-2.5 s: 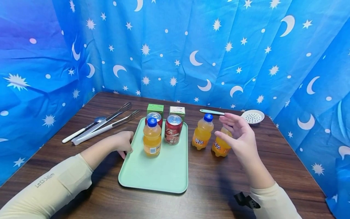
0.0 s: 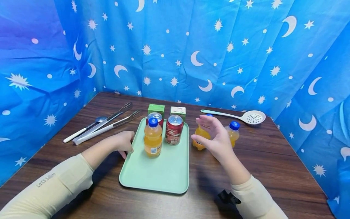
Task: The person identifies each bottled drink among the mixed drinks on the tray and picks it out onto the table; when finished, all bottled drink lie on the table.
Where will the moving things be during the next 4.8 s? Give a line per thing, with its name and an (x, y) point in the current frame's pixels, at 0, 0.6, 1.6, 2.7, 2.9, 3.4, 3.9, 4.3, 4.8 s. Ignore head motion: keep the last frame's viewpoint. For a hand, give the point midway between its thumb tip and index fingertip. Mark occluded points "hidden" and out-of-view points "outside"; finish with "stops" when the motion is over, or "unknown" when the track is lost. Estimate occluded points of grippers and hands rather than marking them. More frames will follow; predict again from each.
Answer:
right hand: (199, 126) (196, 126) (190, 127) (184, 129) (183, 130) (179, 131) (177, 131) (174, 131) (171, 130)

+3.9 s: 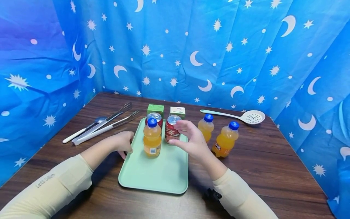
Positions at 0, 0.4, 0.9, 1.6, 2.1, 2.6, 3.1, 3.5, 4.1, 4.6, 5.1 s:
right hand: (176, 131) (173, 131) (171, 131) (166, 130) (164, 128) (161, 129) (158, 129) (157, 129) (156, 129) stops

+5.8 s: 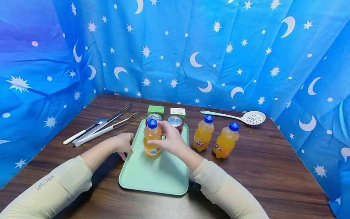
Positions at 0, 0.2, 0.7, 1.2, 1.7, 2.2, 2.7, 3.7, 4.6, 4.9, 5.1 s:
orange soda bottle with blue cap: (153, 140) (153, 140) (152, 140) (152, 140) (152, 140) (153, 141) (153, 142) (156, 143) (161, 142) stops

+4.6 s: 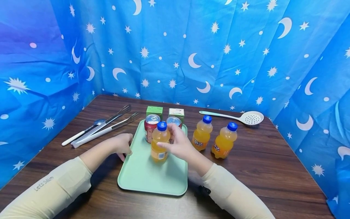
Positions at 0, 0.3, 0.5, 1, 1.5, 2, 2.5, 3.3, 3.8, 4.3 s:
orange soda bottle with blue cap: (160, 143) (161, 144) (161, 144) (167, 144) (169, 145) (171, 145) (175, 144) (182, 143) (187, 144) (192, 145)
right hand: (162, 134) (163, 135) (164, 135) (169, 135) (172, 135) (174, 135) (178, 136) (186, 135) (191, 136) (196, 136)

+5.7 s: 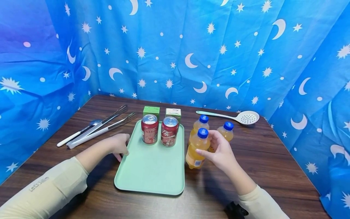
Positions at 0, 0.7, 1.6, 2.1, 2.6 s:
orange soda bottle with blue cap: (198, 150) (200, 154) (200, 157) stops
right hand: (202, 141) (204, 144) (204, 148) (205, 149) (206, 150)

